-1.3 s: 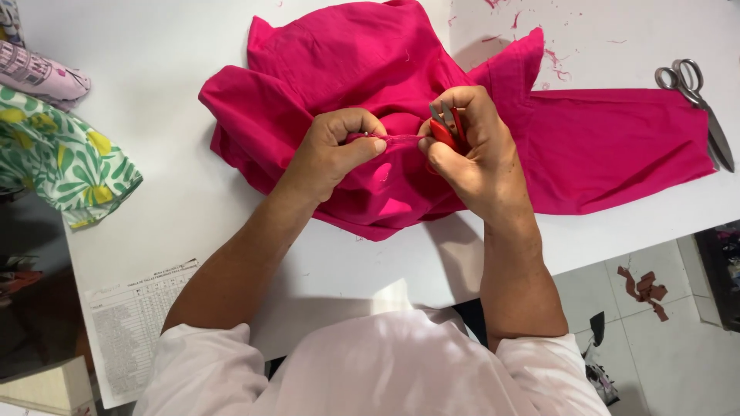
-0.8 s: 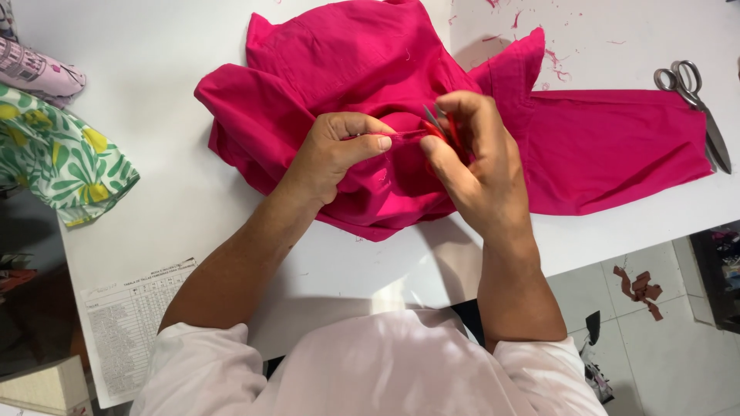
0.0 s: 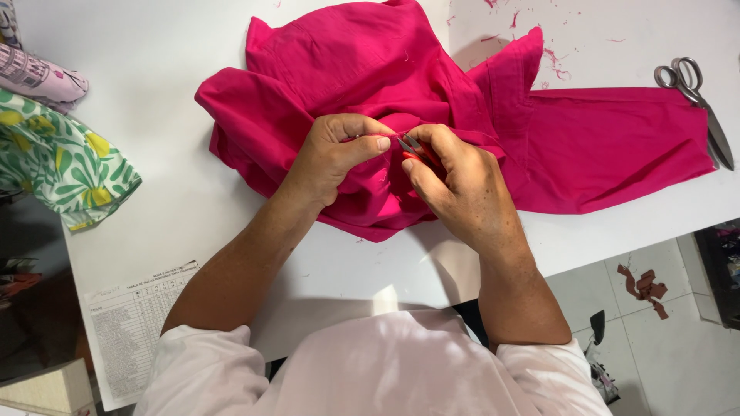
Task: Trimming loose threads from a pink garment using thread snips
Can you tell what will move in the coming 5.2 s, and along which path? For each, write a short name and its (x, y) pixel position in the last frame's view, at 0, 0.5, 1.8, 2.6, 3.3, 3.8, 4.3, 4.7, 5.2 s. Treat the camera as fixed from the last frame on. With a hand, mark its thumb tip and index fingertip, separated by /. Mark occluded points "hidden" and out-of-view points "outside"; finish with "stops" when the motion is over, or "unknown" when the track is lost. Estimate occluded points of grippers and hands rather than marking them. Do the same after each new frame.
red thread snips: (423, 156) (423, 156) (417, 158) (426, 159) (446, 133) (445, 131) (429, 156) (424, 159) (424, 160)
left hand: (397, 141)/(401, 135) (398, 142)/(402, 136) (395, 141)/(399, 137) (393, 146)/(399, 142) (377, 145)/(385, 139) (388, 150)/(397, 139) (388, 146)/(399, 132) stops
right hand: (410, 169)/(406, 141) (409, 168)/(404, 144) (397, 162)/(399, 138) (413, 146)/(414, 116) (430, 148)/(435, 107) (425, 142)/(434, 102) (416, 167)/(416, 140) (411, 171)/(409, 147) (411, 171)/(408, 146)

